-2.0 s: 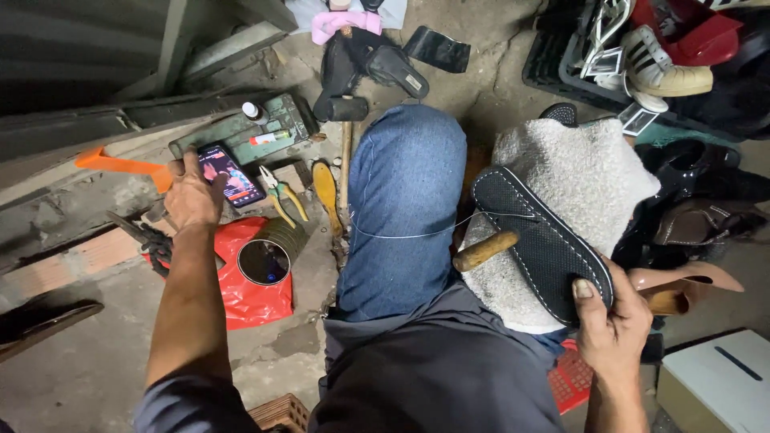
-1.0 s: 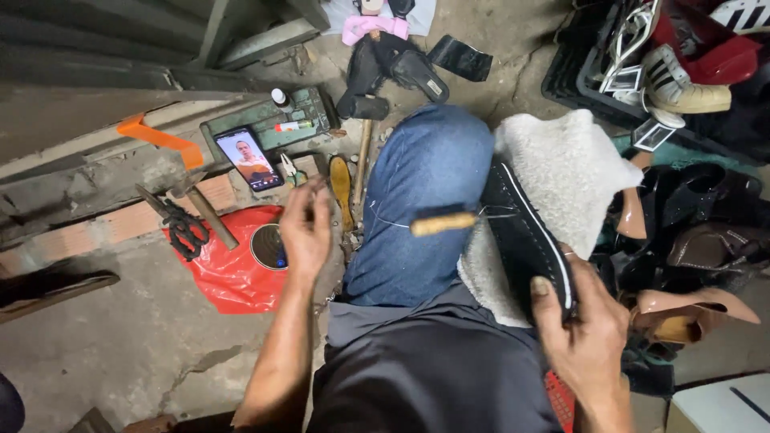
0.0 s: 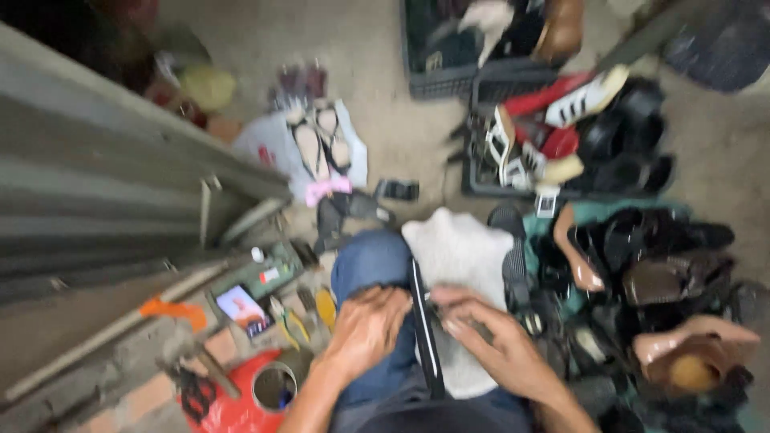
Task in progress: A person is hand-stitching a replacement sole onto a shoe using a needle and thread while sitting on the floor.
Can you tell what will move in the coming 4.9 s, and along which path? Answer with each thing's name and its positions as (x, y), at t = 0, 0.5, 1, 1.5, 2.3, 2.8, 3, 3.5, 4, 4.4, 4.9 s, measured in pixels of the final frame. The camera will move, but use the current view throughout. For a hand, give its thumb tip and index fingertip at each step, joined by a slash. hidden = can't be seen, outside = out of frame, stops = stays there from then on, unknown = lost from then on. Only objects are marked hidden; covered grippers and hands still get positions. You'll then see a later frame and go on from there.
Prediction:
black sandal sole with white stitching: (425, 325) (418, 314) (399, 299) (417, 316) (454, 315) (454, 314) (453, 312) (456, 315) (456, 318) stops
wooden-handled stitching awl: hidden hidden hidden hidden (445, 343) (423, 297) (433, 322) (432, 342) (431, 363) (439, 369) (441, 369)
white thread: (403, 316) (426, 305) (361, 305) (364, 310) (370, 321) (387, 319) (435, 310) (383, 313) (368, 329) (365, 331) (375, 330)
left hand: (403, 308)/(401, 311) (402, 314)/(401, 310) (344, 323)/(315, 315) (392, 309)/(396, 280) (453, 348)/(454, 346) (423, 309)/(420, 292) (432, 346)/(435, 342) (298, 342)/(288, 325) (429, 358)/(433, 329) (431, 358)/(438, 327) (433, 358)/(438, 324)
right hand: (451, 331)/(441, 323) (437, 321)/(426, 300) (449, 325)/(446, 328) (397, 391)/(417, 301) (473, 346)/(467, 319) (473, 343)/(473, 306) (474, 342)/(475, 306) (481, 342)/(479, 308) (470, 367)/(475, 343) (555, 349)/(535, 361) (481, 410)/(494, 347)

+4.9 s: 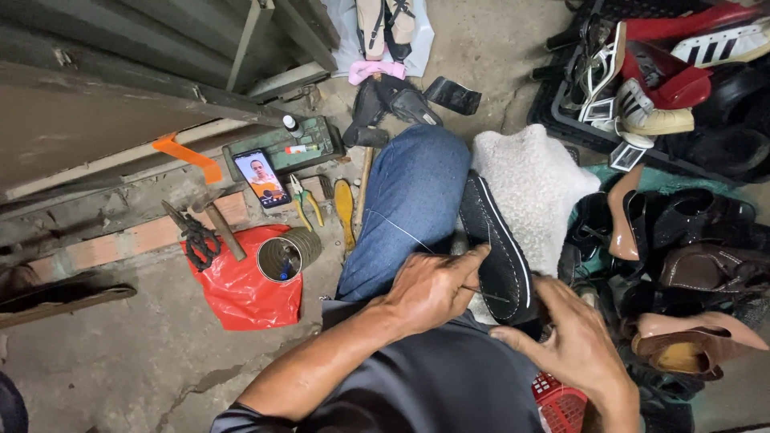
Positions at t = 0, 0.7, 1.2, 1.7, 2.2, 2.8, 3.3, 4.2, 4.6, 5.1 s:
black sandal sole with white stitching: (497, 248) (523, 249) (535, 261) (536, 260) (531, 260) (494, 253) (474, 254) (473, 252) (456, 259) (457, 252)
wooden-handled stitching awl: (472, 290) (470, 232) (495, 250) (509, 253) (503, 251) (452, 230) (407, 230) (420, 232) (368, 234) (394, 250)
white thread: (407, 235) (389, 221) (417, 229) (420, 227) (415, 225) hidden hidden (499, 243) (421, 235) (432, 229)
left hand: (466, 278)/(482, 246) (462, 245)/(481, 213) (479, 271)/(506, 252) (490, 268)/(528, 255) (480, 263)/(522, 251) (450, 245)/(480, 230) (447, 242)/(454, 226) (455, 230)/(456, 231) (412, 254)/(376, 236) (413, 256)/(416, 251)
right hand: (496, 337)/(525, 283) (548, 292)/(552, 270) (570, 297)/(571, 288) (570, 296)/(570, 284) (553, 300)/(556, 286) (490, 296)/(512, 264) (522, 250)/(543, 218) (504, 260)/(515, 220) (496, 275)/(511, 233) (514, 338)/(522, 338)

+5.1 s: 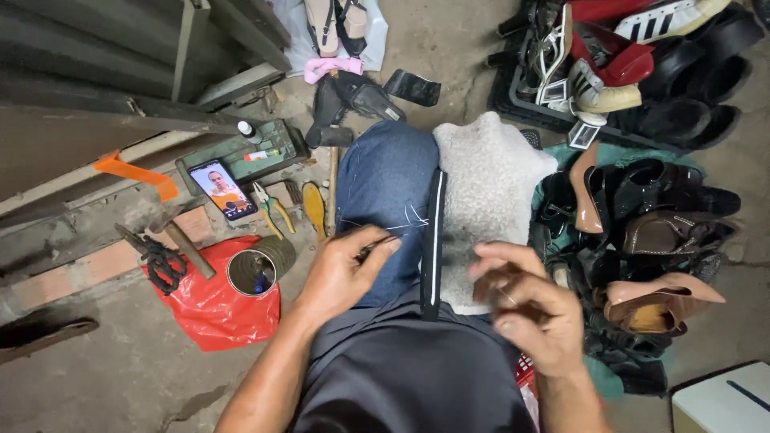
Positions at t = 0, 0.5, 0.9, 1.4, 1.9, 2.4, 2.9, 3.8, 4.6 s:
black sandal sole with white stitching: (433, 243) (457, 242) (460, 244) (476, 240) (468, 240) (465, 243) (472, 236) (482, 240) (466, 236)
wooden-handled stitching awl: (371, 247) (418, 257) (417, 257) (372, 258) (416, 256) (434, 280) (447, 273) (462, 238) (428, 234)
white thread: (407, 221) (427, 232) (432, 232) (434, 225) (434, 224) (381, 226) (377, 222) (378, 228) (348, 208)
left hand: (391, 250)/(393, 245) (429, 272)/(424, 275) (425, 245)/(406, 261) (397, 262)/(398, 277) (422, 251)/(418, 205) (436, 271)/(452, 242) (451, 255)/(466, 242) (448, 254)/(479, 235) (429, 239)/(456, 235)
right hand: (494, 323)/(502, 322) (444, 299)/(469, 258) (455, 293)/(483, 293) (477, 284)/(494, 287) (472, 292)/(477, 267) (610, 299)/(574, 315) (478, 281)/(488, 285) (514, 266)/(506, 267) (468, 270)/(477, 246)

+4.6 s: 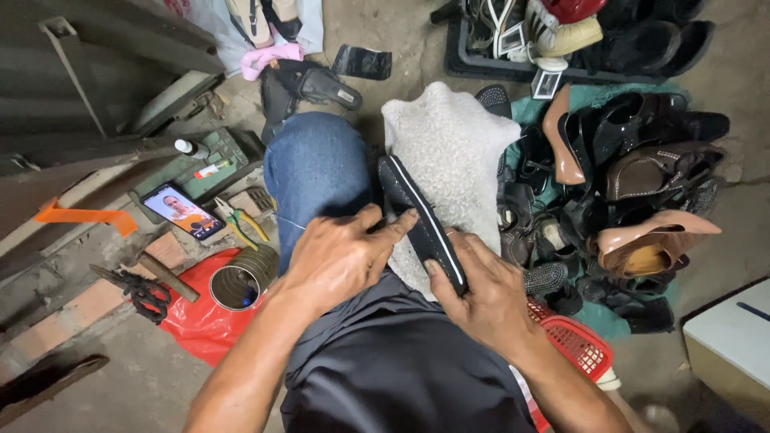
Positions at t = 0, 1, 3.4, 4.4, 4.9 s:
black sandal sole with white stitching: (423, 225) (373, 320) (358, 217) (416, 274) (438, 271)
wooden-handled stitching awl: (383, 231) (325, 314) hidden (366, 265) (386, 251)
white thread: (290, 221) (282, 296) hidden (390, 249) (411, 242)
left hand: (384, 236)/(413, 225) (317, 333)/(340, 303) (336, 244)/(336, 232) (379, 267)/(380, 229) (399, 259)/(403, 248)
right hand: (431, 261)/(436, 233) (440, 348)/(425, 353) (394, 235)/(384, 213) (411, 337)/(432, 250) (453, 293)/(443, 283)

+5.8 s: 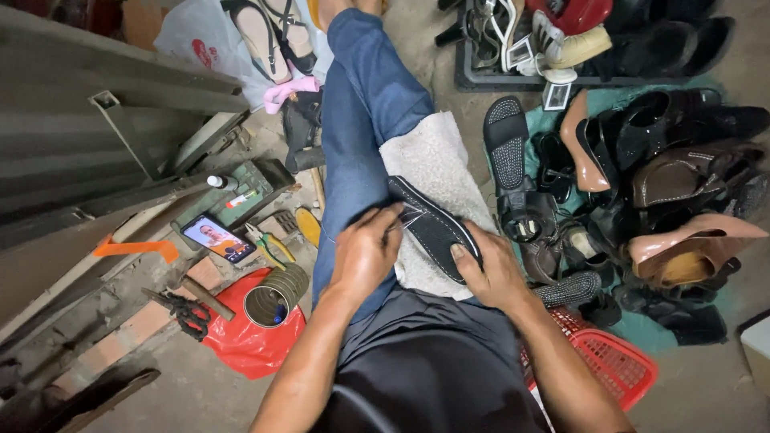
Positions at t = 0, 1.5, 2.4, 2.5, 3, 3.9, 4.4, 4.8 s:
black sandal sole with white stitching: (437, 230) (425, 243) (439, 224) (438, 224) (437, 226) (411, 243) (404, 241) (403, 234)
wooden-handled stitching awl: (393, 231) (387, 262) (410, 231) (410, 231) (409, 232) (380, 236) (375, 237) (374, 229)
white thread: (411, 213) (348, 237) (343, 238) (342, 238) (340, 236) (404, 235) (445, 234) (414, 225)
left hand: (396, 229)/(406, 214) (405, 256)/(414, 243) (404, 254)/(420, 231) (405, 254)/(421, 232) (399, 257)/(420, 233) (373, 248)/(395, 237) (376, 237)/(387, 234) (377, 230)/(384, 231)
right hand: (454, 245)/(453, 249) (460, 260)/(457, 231) (465, 229)/(461, 244) (463, 230)/(460, 246) (463, 233)/(457, 241) (475, 222)/(481, 215) (448, 251)/(437, 251) (428, 238)/(413, 211)

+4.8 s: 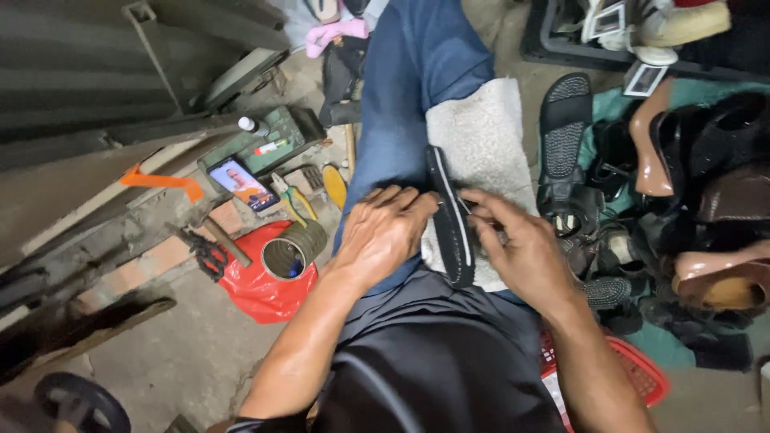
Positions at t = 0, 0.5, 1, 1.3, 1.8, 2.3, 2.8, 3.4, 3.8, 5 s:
black sandal sole with white stitching: (451, 216) (450, 219) (447, 215) (446, 216) (466, 208) (450, 212) (445, 214) (455, 216) (468, 210) (480, 201)
wooden-handled stitching awl: (421, 207) (411, 212) (372, 226) (409, 221) (418, 223) (314, 259) (400, 233) (424, 242) (439, 236) (456, 208)
white thread: (464, 208) (463, 210) (420, 197) (418, 194) (433, 201) (395, 224) (413, 203) (374, 215) stops
left hand: (425, 208)/(431, 211) (428, 225)/(403, 226) (390, 224)/(386, 236) (414, 223)/(419, 211) (427, 215)/(416, 223) (340, 264)/(341, 261) (403, 224)/(401, 193) (427, 238)/(445, 215) (439, 228)/(460, 206) (443, 224)/(471, 205)
right hand: (477, 224)/(466, 193) (482, 216)/(476, 182) (496, 254)/(493, 274) (430, 267)/(453, 199) (466, 234)/(490, 248) (515, 233)/(522, 231) (469, 215)/(466, 194) (516, 256)/(507, 230) (467, 238)/(485, 234) (499, 223)/(500, 233)

